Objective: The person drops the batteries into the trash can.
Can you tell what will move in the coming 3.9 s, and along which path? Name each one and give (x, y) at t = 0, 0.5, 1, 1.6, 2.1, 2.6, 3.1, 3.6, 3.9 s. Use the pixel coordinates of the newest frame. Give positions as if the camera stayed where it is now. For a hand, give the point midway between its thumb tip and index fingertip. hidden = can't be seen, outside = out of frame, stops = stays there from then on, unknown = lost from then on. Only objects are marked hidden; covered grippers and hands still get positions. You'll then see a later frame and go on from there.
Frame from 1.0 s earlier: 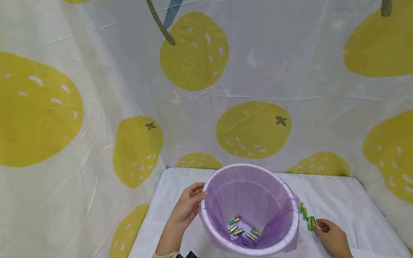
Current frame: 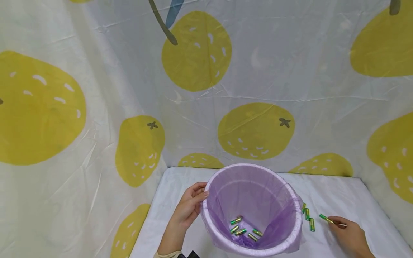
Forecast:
green and gold battery: (327, 219) (325, 210) (320, 195) (311, 179) (298, 169) (277, 168) (241, 218) stops
right hand: (334, 224) (331, 210) (328, 197) (320, 181) (306, 171) (284, 169) (271, 168) (278, 172) (283, 173)

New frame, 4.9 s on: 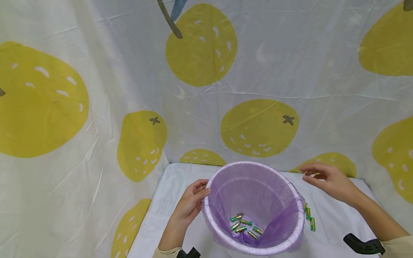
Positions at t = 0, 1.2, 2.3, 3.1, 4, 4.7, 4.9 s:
green and gold battery: (312, 224) (312, 224) (312, 224) (312, 224) (315, 224) (320, 221) (322, 222)
right hand: (307, 176) (317, 183) (319, 194) (317, 205) (320, 224) (325, 222) (326, 221)

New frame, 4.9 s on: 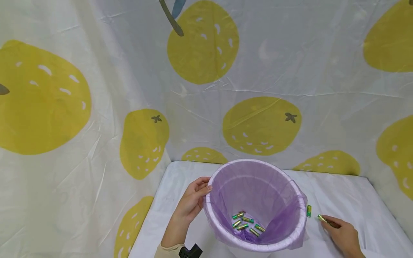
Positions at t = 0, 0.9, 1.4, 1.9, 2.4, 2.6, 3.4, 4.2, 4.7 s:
green and gold battery: (323, 220) (326, 213) (325, 206) (323, 200) (322, 194) (321, 192) (314, 180) (285, 176) hidden
right hand: (327, 219) (331, 213) (329, 207) (325, 200) (324, 195) (324, 193) (316, 182) (287, 179) unknown

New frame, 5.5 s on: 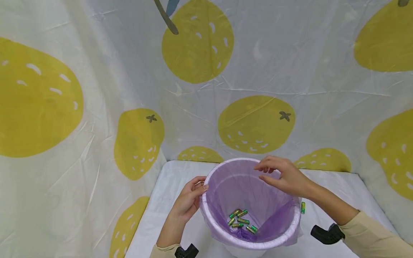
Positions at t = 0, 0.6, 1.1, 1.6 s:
right hand: (262, 175) (276, 173) (288, 172) unknown

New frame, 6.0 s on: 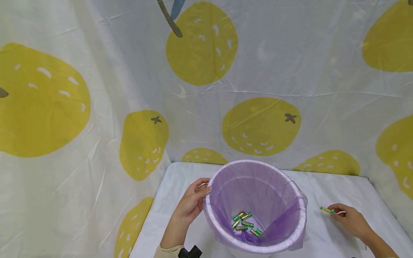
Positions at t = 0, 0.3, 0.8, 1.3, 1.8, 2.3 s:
green and gold battery: (328, 210) (331, 209) (332, 203) (334, 195) (333, 185) hidden
right hand: (335, 213) (338, 211) (340, 205) (341, 200) (341, 188) unknown

